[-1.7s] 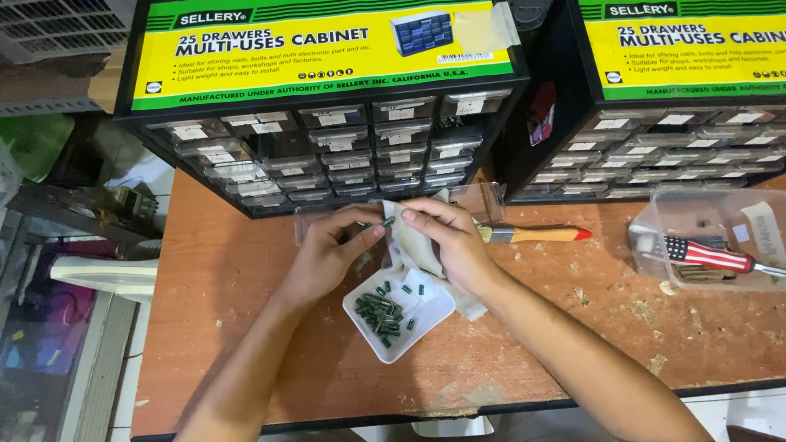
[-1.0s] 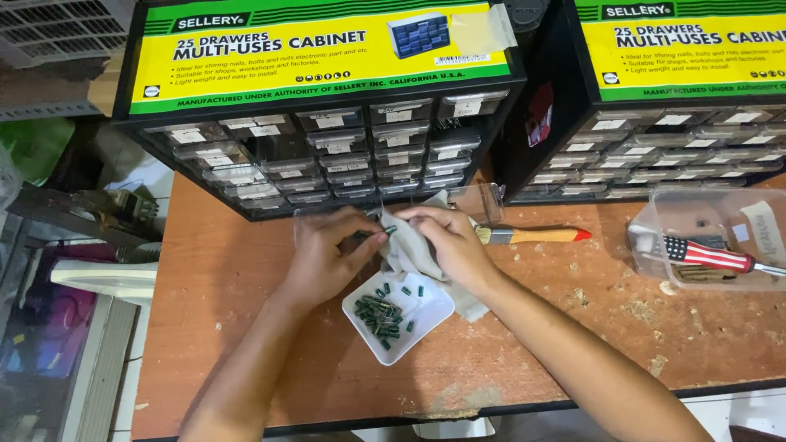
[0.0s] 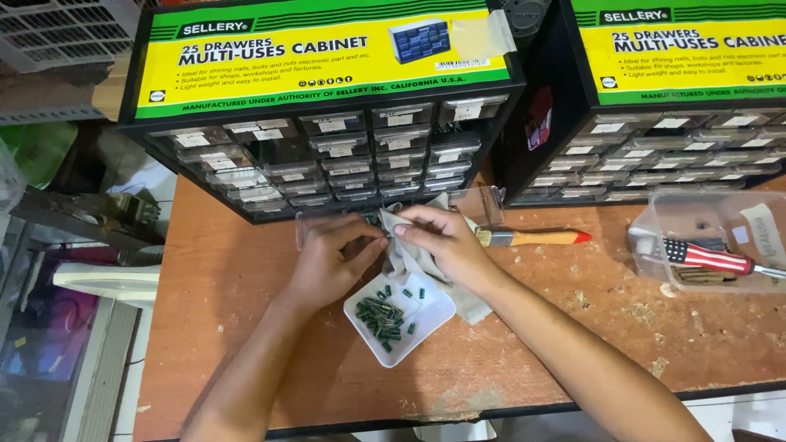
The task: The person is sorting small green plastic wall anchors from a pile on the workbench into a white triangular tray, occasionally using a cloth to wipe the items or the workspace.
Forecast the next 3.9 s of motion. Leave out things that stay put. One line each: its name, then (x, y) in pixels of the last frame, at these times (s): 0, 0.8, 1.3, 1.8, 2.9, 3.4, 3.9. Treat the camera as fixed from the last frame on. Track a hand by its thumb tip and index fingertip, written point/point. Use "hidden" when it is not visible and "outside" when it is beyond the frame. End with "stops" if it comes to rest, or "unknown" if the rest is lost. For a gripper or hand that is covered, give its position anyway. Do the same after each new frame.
light grey cloth: (415, 258) (420, 259) (402, 245) (413, 254) stops
right hand: (396, 231)/(387, 222) (399, 246)/(390, 210) (398, 241)/(393, 227) (424, 216)/(394, 219) (398, 225)/(398, 211) (390, 233)/(388, 219) (389, 227)/(384, 217)

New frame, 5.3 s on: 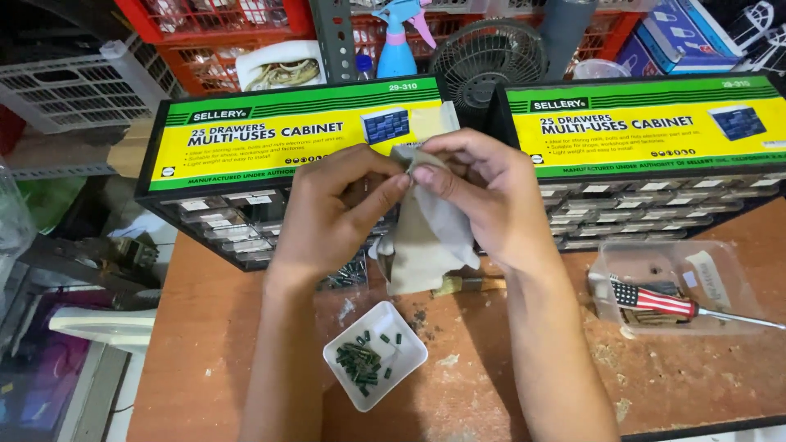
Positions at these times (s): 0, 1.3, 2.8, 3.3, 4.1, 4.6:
light grey cloth: (430, 231) (435, 238) (426, 235) (423, 254) (413, 310) (411, 319)
small green cylindrical part: hidden hidden (416, 172) hidden hidden (393, 280)
left hand: (409, 181)/(409, 180) (420, 188)/(422, 182) (409, 182)/(409, 180) (422, 198)/(420, 199) (380, 279)/(388, 276) (386, 286)/(390, 279)
right hand: (416, 182)/(413, 154) (428, 187)/(424, 167) (425, 182)/(425, 162) (420, 194)/(417, 182) (404, 280)/(400, 262) (397, 289)/(396, 273)

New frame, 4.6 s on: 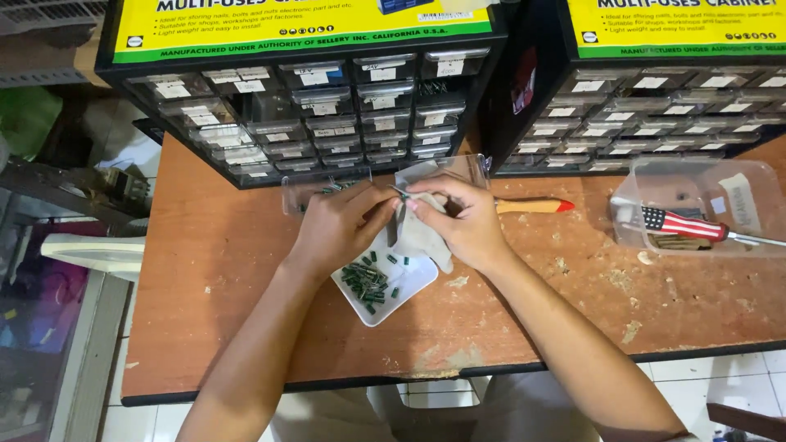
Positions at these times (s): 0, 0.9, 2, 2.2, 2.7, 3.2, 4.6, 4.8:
right hand: (406, 204)/(407, 187) (409, 202)/(402, 186) (405, 194)/(398, 186) (405, 192)/(398, 186) (413, 194)/(413, 189) (406, 197)/(406, 181) (419, 185)/(417, 173) (408, 194)/(407, 179)

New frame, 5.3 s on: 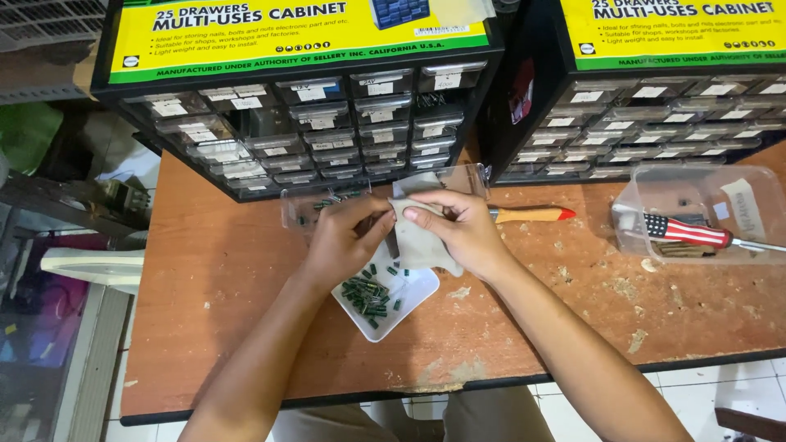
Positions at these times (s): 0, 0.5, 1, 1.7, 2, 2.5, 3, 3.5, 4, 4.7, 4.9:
right hand: (406, 209)/(404, 192) (406, 210)/(403, 197) (400, 210)/(400, 197) (403, 204)/(403, 193) (403, 213)/(404, 199) (401, 211)/(396, 195) (405, 221)/(401, 204) (408, 220)/(403, 211) (403, 215)/(400, 207) (409, 214)/(401, 209) (413, 211)/(407, 207)

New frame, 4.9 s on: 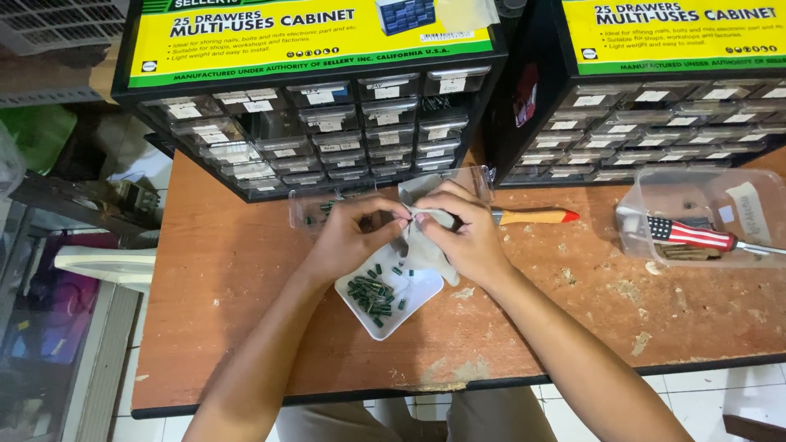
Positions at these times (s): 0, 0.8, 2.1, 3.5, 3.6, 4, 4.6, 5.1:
left hand: (405, 224)/(413, 211) (402, 215)/(406, 196) (397, 223)/(399, 221) (397, 220)/(392, 201) (403, 226)/(398, 211) (401, 229)/(402, 203) (398, 217)/(403, 204) (398, 222)/(397, 194)
right hand: (418, 212)/(413, 207) (419, 210)/(418, 199) (418, 222)/(410, 216) (415, 203)/(414, 191) (410, 206)/(404, 195) (410, 213)/(404, 198) (413, 214)/(412, 200) (399, 228)/(402, 210)

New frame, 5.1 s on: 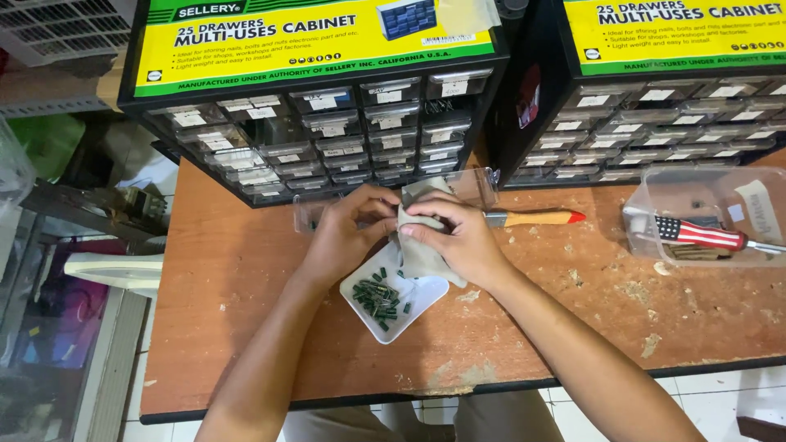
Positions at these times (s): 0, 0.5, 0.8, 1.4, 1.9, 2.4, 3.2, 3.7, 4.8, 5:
right hand: (401, 230)/(403, 213) (414, 214)/(417, 198) (417, 212)/(419, 197) (416, 214)/(418, 199) (406, 220)/(409, 205) (411, 215)/(416, 200) (415, 212)/(419, 198) (407, 217)/(410, 203) (409, 219)/(409, 204) (415, 218)/(411, 203)

